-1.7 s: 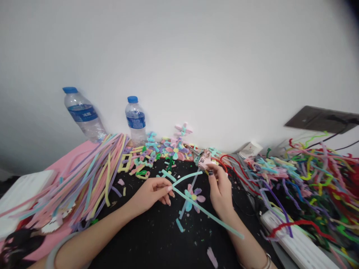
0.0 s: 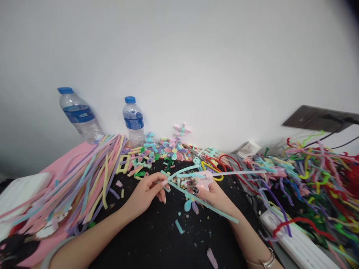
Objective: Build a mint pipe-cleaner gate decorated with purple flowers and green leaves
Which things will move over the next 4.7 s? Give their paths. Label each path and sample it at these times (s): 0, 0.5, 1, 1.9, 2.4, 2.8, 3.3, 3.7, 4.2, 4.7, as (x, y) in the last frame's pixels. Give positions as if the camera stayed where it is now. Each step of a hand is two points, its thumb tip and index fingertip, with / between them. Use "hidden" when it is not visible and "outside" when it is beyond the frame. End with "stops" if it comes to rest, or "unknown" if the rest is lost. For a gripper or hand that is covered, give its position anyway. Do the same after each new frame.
long mint pipe cleaner: (186, 194) (186, 194) (186, 194) (187, 195) (186, 193) (184, 191) (183, 189) (183, 187) (181, 185) (181, 183)
pink hot glue gun: (203, 182) (202, 182) (202, 181) (202, 182) (204, 181) (204, 180) (206, 180) (207, 180) (209, 180) (210, 179)
left hand: (167, 181)/(168, 187) (168, 180)/(168, 187) (168, 181)/(168, 188) (168, 181)/(168, 188) (166, 180)/(168, 186) (166, 178)/(167, 185) (165, 177)/(166, 183) (164, 177)/(165, 182) (163, 176)/(164, 180) (162, 174)/(163, 180)
right hand: (194, 188)/(189, 184) (194, 189)/(188, 182) (193, 190)/(187, 183) (193, 190)/(188, 181) (195, 189)/(190, 179) (196, 190)/(191, 180) (197, 189)/(191, 181) (200, 188)/(193, 181) stops

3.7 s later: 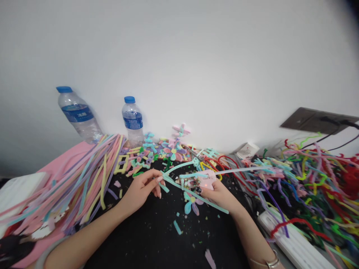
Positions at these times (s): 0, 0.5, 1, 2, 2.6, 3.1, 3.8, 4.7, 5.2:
long mint pipe cleaner: (181, 188) (180, 185) (179, 184) (178, 181) (178, 181) (177, 180) (175, 173) (184, 188) (185, 191)
pink hot glue gun: (206, 180) (208, 180) (209, 179) (211, 178) (212, 178) (212, 178) (217, 175) (205, 170) (205, 170)
left hand: (162, 177)/(163, 183) (161, 176)/(163, 181) (161, 175)/(162, 180) (159, 173)/(161, 178) (159, 173)/(161, 178) (158, 172)/(160, 177) (156, 169)/(157, 172) (162, 179)/(163, 185) (163, 185)/(167, 191)
right hand: (198, 188)/(192, 182) (199, 188)/(194, 182) (200, 188)/(195, 183) (203, 186)/(198, 184) (204, 186)/(206, 191) (204, 186)/(208, 190) (207, 180)/(213, 187) (191, 196)/(197, 197) (183, 195)/(182, 193)

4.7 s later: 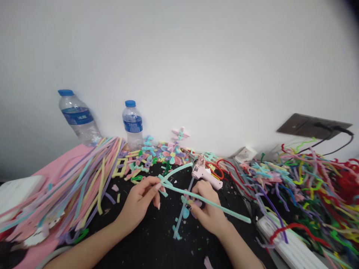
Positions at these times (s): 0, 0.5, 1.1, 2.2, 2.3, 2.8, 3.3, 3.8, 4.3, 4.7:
left hand: (160, 183)/(162, 189) (162, 189)/(166, 196) (165, 192)/(168, 198) (168, 201)/(169, 189) (168, 202)/(171, 190) (168, 204)/(174, 197) (168, 206)/(175, 198) (166, 203)/(173, 196) (164, 199)/(172, 190) (163, 200)/(174, 191)
right hand: (190, 201)/(195, 202) (182, 199)/(181, 198) (182, 198)/(181, 195) (183, 197)/(183, 201) (182, 199)/(181, 203) (179, 202)/(178, 207) (179, 202)/(178, 207) (180, 199)/(181, 201) (195, 184)/(194, 197) (192, 185)/(192, 196)

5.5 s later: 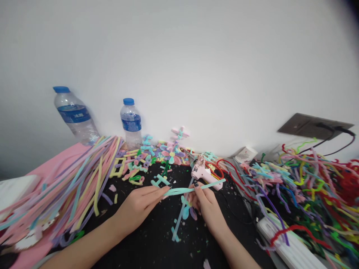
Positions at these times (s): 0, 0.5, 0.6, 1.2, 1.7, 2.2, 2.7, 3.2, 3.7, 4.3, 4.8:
long mint pipe cleaner: (187, 191) (187, 188) (187, 188) (187, 189) (187, 189) (187, 189) (187, 190) (187, 193) (186, 198) (188, 205) (187, 203)
left hand: (162, 197)/(171, 189) (161, 195)/(172, 188) (161, 195)/(171, 187) (162, 196)/(172, 190) (163, 198)/(172, 194) (165, 198)/(170, 196) (164, 199)/(168, 199) (163, 198)/(167, 199) (165, 202)/(171, 198) (167, 206)/(174, 204) (167, 207)/(172, 203)
right hand: (193, 183)/(191, 198) (194, 183)/(192, 192) (194, 183)/(190, 189) (191, 186)/(188, 185) (194, 184)/(188, 185) (199, 183)/(190, 186) (194, 186)/(189, 184) (190, 191)/(190, 190) (183, 199)/(184, 199) (176, 208)/(175, 205) (179, 204)/(178, 205)

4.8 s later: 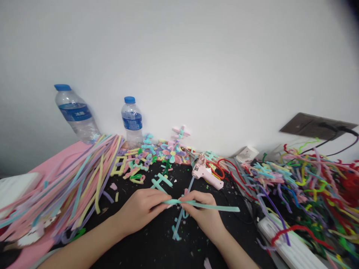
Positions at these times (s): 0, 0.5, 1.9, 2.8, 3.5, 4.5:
long mint pipe cleaner: (188, 203) (189, 197) (187, 193) (186, 195) (186, 201) (186, 197)
left hand: (168, 205)/(173, 202) (164, 199)/(168, 196) (165, 200)/(166, 199) (164, 198)/(165, 199) (165, 201)/(168, 202) (165, 198)/(168, 200)
right hand: (180, 203)/(179, 204) (184, 197)/(185, 199) (188, 196)/(188, 192) (189, 194)/(191, 195) (182, 201)/(182, 204) (184, 197)/(185, 203)

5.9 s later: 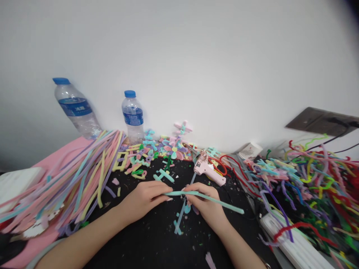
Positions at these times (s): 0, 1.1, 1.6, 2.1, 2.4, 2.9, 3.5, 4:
long mint pipe cleaner: (189, 193) (183, 202) (176, 178) (171, 174) (171, 173) (171, 169) (166, 165) (175, 176)
red and yellow scissors: (213, 164) (213, 164) (213, 164) (211, 155) (222, 147) (222, 169) (200, 187) (190, 197)
left hand: (169, 197)/(174, 193) (179, 204)/(179, 218) (169, 180)/(174, 190) (167, 181)/(171, 182) (166, 181)/(172, 176) (164, 178)/(168, 172) (159, 174)/(159, 173) (163, 183)/(166, 184)
right hand: (185, 195)/(183, 192) (180, 204)/(182, 204) (222, 168)/(219, 165) (223, 163)/(218, 161) (239, 150)/(232, 149) (223, 179)/(229, 182) (199, 199)/(204, 192) (191, 208)/(199, 204)

